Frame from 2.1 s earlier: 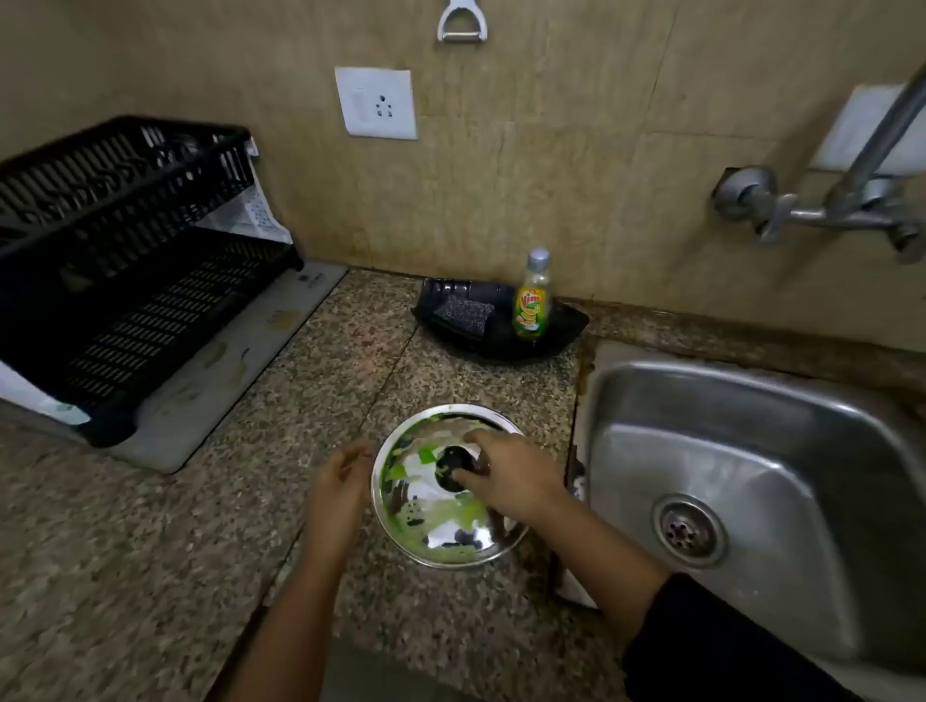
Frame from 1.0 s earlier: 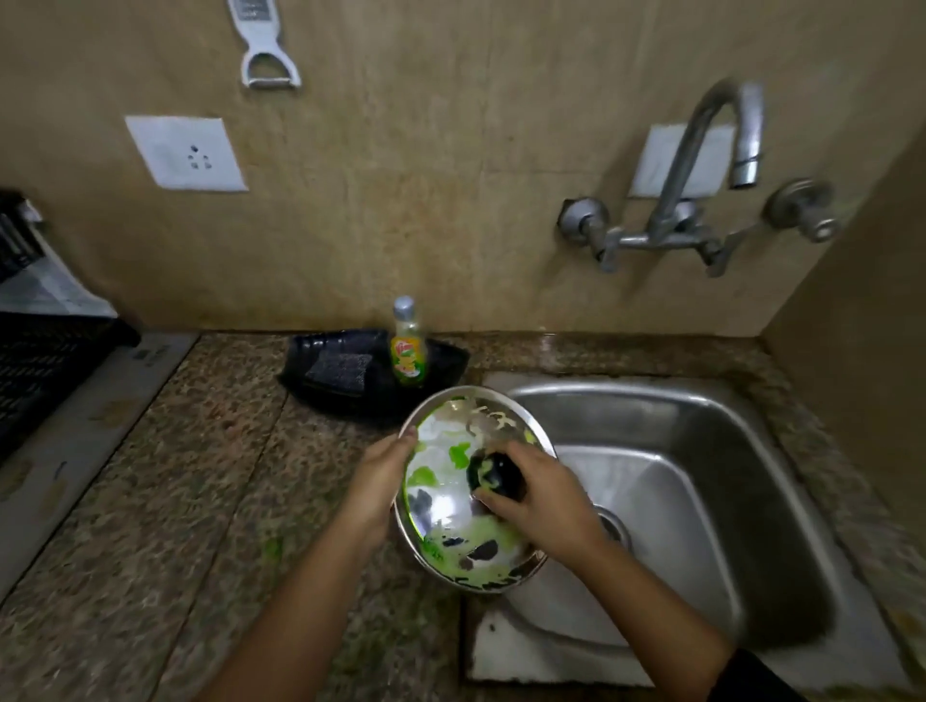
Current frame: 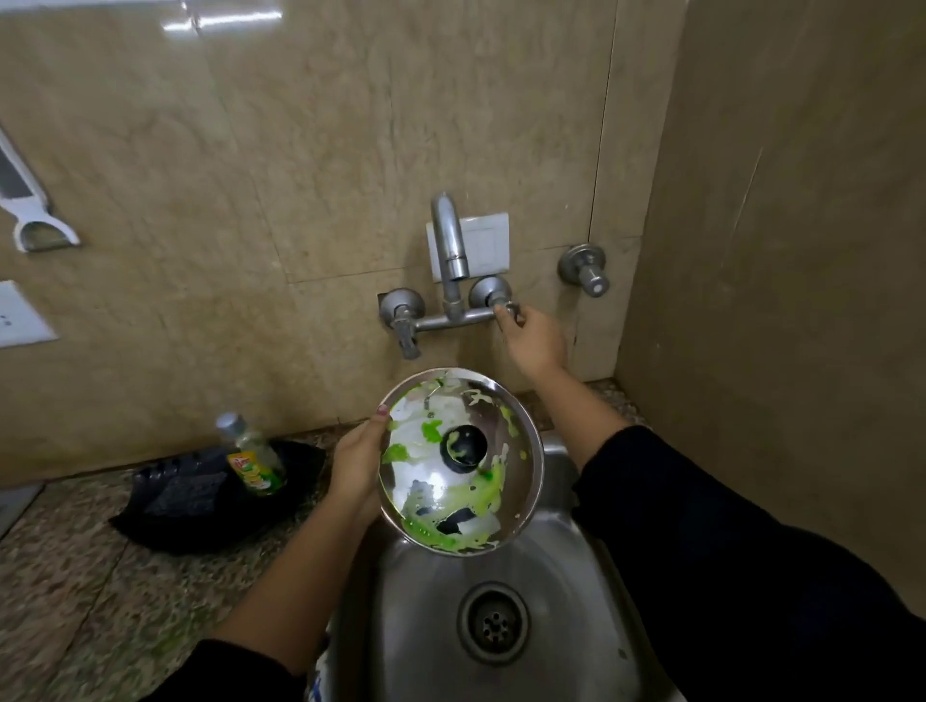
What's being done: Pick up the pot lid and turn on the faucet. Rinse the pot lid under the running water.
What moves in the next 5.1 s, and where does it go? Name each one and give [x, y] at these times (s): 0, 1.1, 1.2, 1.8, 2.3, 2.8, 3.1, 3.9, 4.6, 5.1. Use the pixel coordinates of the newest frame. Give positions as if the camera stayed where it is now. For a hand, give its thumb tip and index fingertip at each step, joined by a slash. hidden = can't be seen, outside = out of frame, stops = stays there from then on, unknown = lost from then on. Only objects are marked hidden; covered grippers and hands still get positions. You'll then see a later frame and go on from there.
steel pot lid with black knob: [459, 462] [477, 475] [475, 471] [467, 456] [468, 474] [466, 475] [466, 463] [447, 430] [477, 453] [477, 457]
left hand: [388, 409]/[407, 422] [417, 412]/[433, 421] [412, 412]/[429, 423] [413, 417]/[424, 425] [422, 403]/[437, 418] [417, 395]/[433, 416] [405, 399]/[423, 420] [388, 394]/[407, 415] [417, 400]/[438, 423] [410, 399]/[432, 416]
right hand: [501, 305]/[501, 326] [447, 434]/[432, 401] [477, 420]/[473, 381] [510, 373]/[520, 400] [463, 363]/[484, 393] [451, 378]/[467, 394] [460, 389]/[455, 361] [469, 367]/[469, 384] [474, 384]/[477, 379] [428, 436]/[424, 396]

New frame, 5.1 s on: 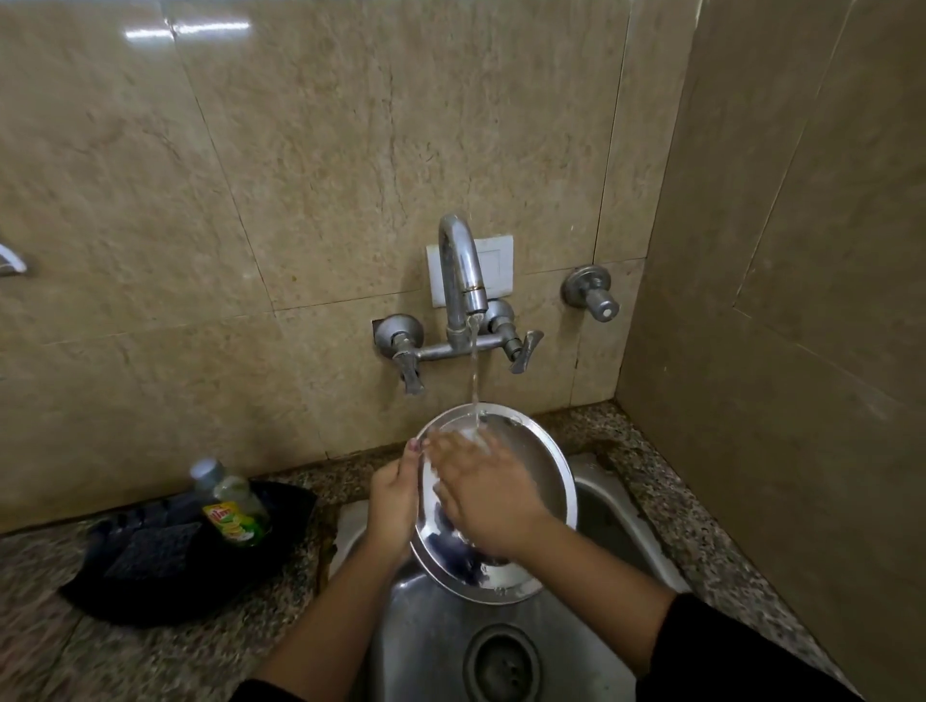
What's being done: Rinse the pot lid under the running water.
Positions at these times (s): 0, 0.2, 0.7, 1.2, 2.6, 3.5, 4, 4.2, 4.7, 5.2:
steel pot lid with black knob: [492, 504] [490, 501] [480, 511] [447, 503] [457, 508] [491, 544] [472, 528] [483, 532] [481, 547] [486, 538]
left hand: [414, 441]/[440, 459] [414, 447]/[438, 464] [412, 443]/[427, 464] [369, 470]/[390, 486] [401, 487]/[410, 487] [443, 519]/[446, 501] [421, 505]/[423, 488] [436, 495]/[444, 480] stops
right hand: [438, 483]/[429, 436] [468, 445]/[488, 393] [467, 405]/[480, 419] [464, 562]/[470, 497] [477, 524]/[475, 466] [463, 429]/[469, 437] [479, 421]/[490, 446] [408, 451]/[418, 456] [407, 456]/[445, 458] [436, 435]/[460, 442]

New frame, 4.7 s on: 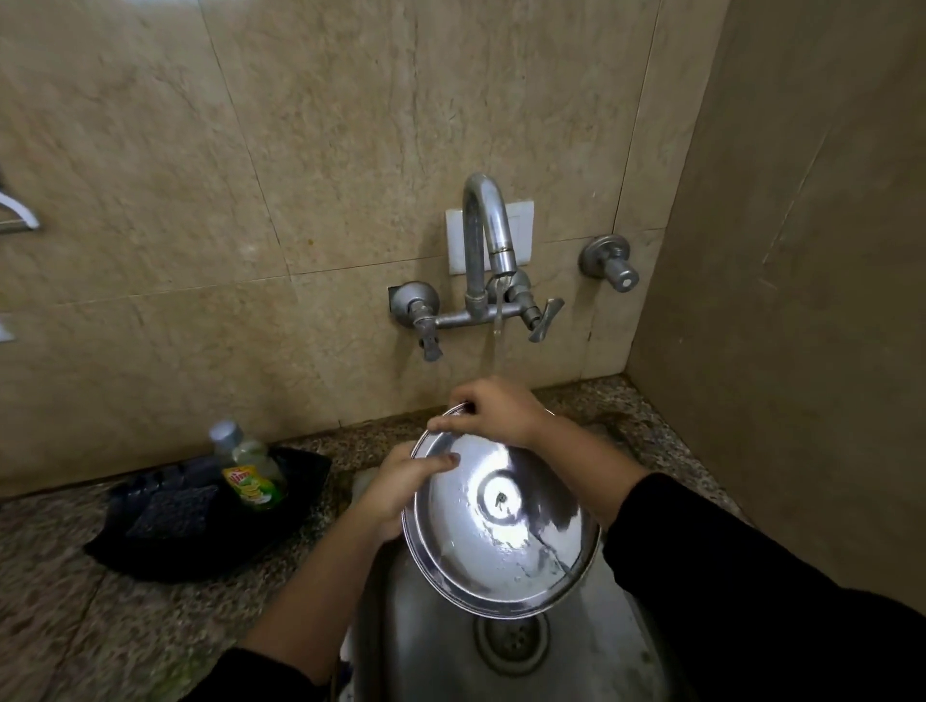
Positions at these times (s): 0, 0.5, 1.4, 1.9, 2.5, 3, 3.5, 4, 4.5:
steel pot lid with black knob: [501, 510] [506, 501] [501, 508] [484, 498] [497, 527] [505, 523] [500, 515] [495, 522] [500, 498]
left hand: [458, 462]/[465, 443] [458, 464]/[466, 449] [432, 451]/[455, 455] [413, 460]/[437, 475] [425, 490]/[450, 494] [435, 490]/[458, 497] [435, 484]/[457, 492] [457, 477]/[461, 472] [459, 453]/[464, 446]
right hand: [428, 421]/[465, 424] [456, 401]/[479, 409] [514, 412]/[511, 411] [489, 541]/[482, 483] [515, 509]/[534, 456] [492, 513]/[508, 458] [510, 486]/[524, 436] [493, 422]/[506, 438] [489, 399]/[512, 425]

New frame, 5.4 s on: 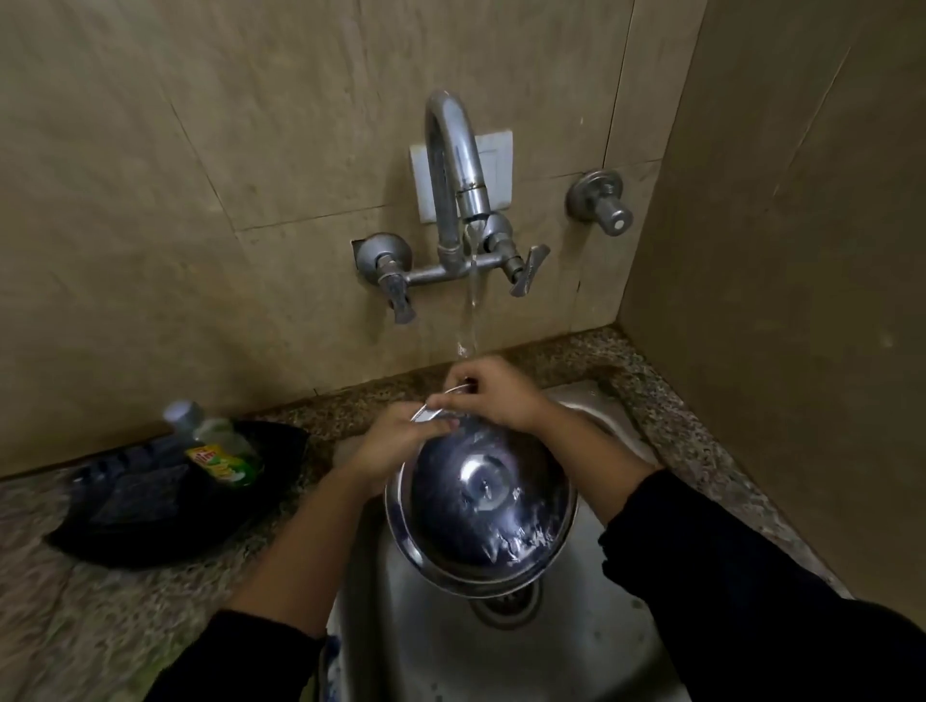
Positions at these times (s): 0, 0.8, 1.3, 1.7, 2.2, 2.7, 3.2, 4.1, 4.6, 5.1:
steel pot lid with black knob: [482, 491] [454, 484] [468, 534] [490, 504] [486, 481] [486, 464] [479, 451] [462, 443] [474, 453] [473, 474]
left hand: [455, 425]/[461, 416] [376, 446]/[398, 459] [386, 511]/[406, 514] [411, 471]/[433, 478] [427, 415]/[448, 430] [431, 396]/[443, 422] [421, 396]/[435, 409] [396, 405]/[412, 415] [414, 411]/[428, 421] [404, 422]/[421, 440]
right hand: [428, 400]/[450, 403] [493, 444]/[510, 404] [503, 572]/[474, 554] [522, 427]/[524, 451] [432, 400]/[433, 393] [450, 367]/[462, 377] [482, 322]/[487, 370] [489, 347]/[508, 380] [487, 353]/[513, 387] [508, 364]/[506, 399]

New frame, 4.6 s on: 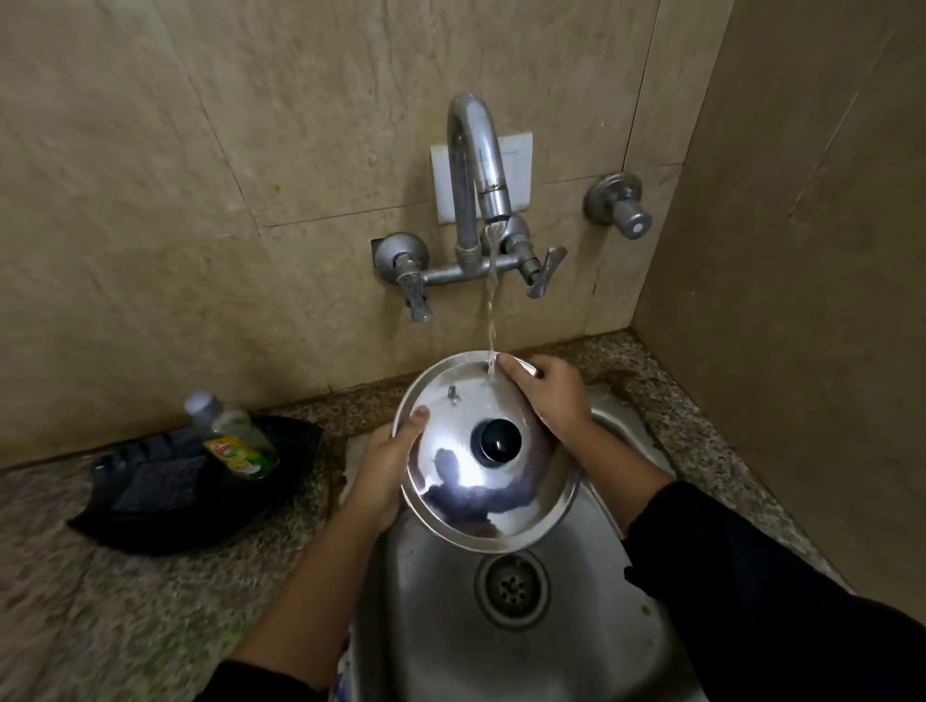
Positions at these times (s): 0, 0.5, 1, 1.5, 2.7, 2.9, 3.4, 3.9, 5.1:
steel pot lid with black knob: [486, 452] [485, 473] [484, 439] [460, 414] [493, 461] [486, 446] [491, 466] [476, 452] [472, 444]
left hand: [427, 408]/[441, 418] [418, 419]/[435, 437] [409, 415]/[437, 422] [416, 386]/[437, 395] [443, 388]/[452, 420] [413, 399]/[429, 420] [424, 393]/[436, 416] [404, 407]/[418, 422] [403, 387]/[424, 401]
right hand: [501, 353]/[527, 387] [522, 364]/[519, 399] [479, 417]/[505, 400] [474, 383]/[478, 386] [445, 383]/[464, 381] [487, 345]/[516, 375] [503, 320]/[508, 370] [519, 344]/[522, 391] [497, 359]/[500, 353]

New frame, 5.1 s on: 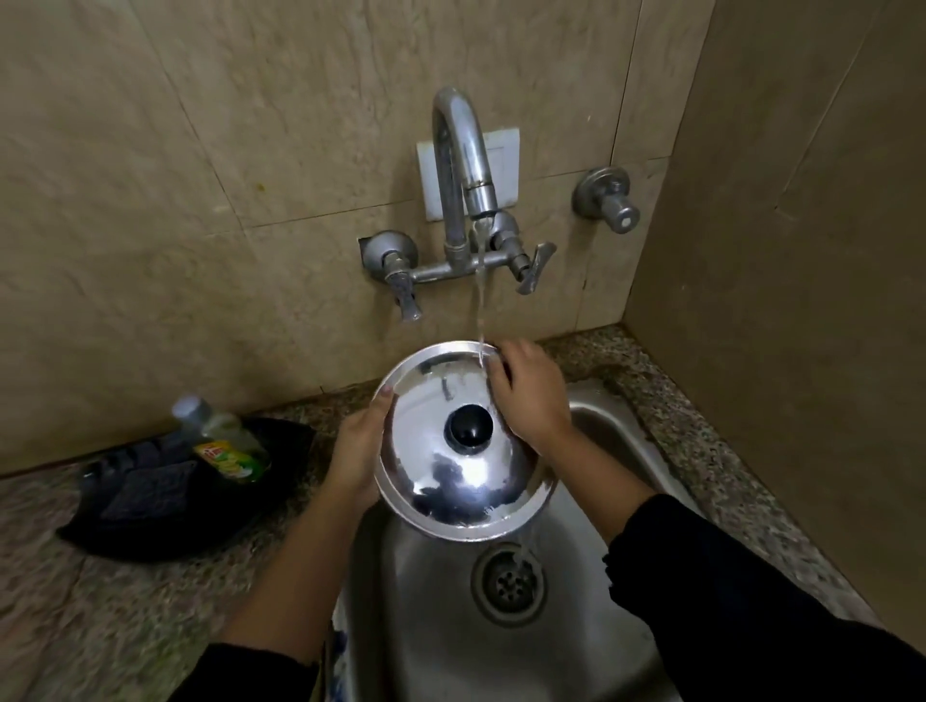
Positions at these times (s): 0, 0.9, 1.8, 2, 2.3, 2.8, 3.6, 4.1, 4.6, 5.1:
steel pot lid with black knob: [464, 441] [458, 426] [486, 458] [477, 475] [461, 465] [485, 464] [488, 475] [484, 458] [482, 430] [490, 459]
left hand: [394, 386]/[415, 399] [381, 399]/[405, 414] [406, 428]/[427, 433] [376, 413]/[391, 443] [369, 419]/[382, 426] [438, 439]/[440, 417] [449, 397]/[461, 395] [414, 378]/[438, 390] [394, 394]/[428, 402] [401, 416]/[431, 420]
right hand: [488, 355]/[491, 349] [520, 450]/[504, 420] [477, 504]/[434, 475] [487, 436]/[473, 411] [502, 416]/[489, 396] [496, 364]/[506, 387] [427, 381]/[464, 382] [450, 340]/[486, 362] [428, 475]/[416, 418] [411, 445]/[410, 377]

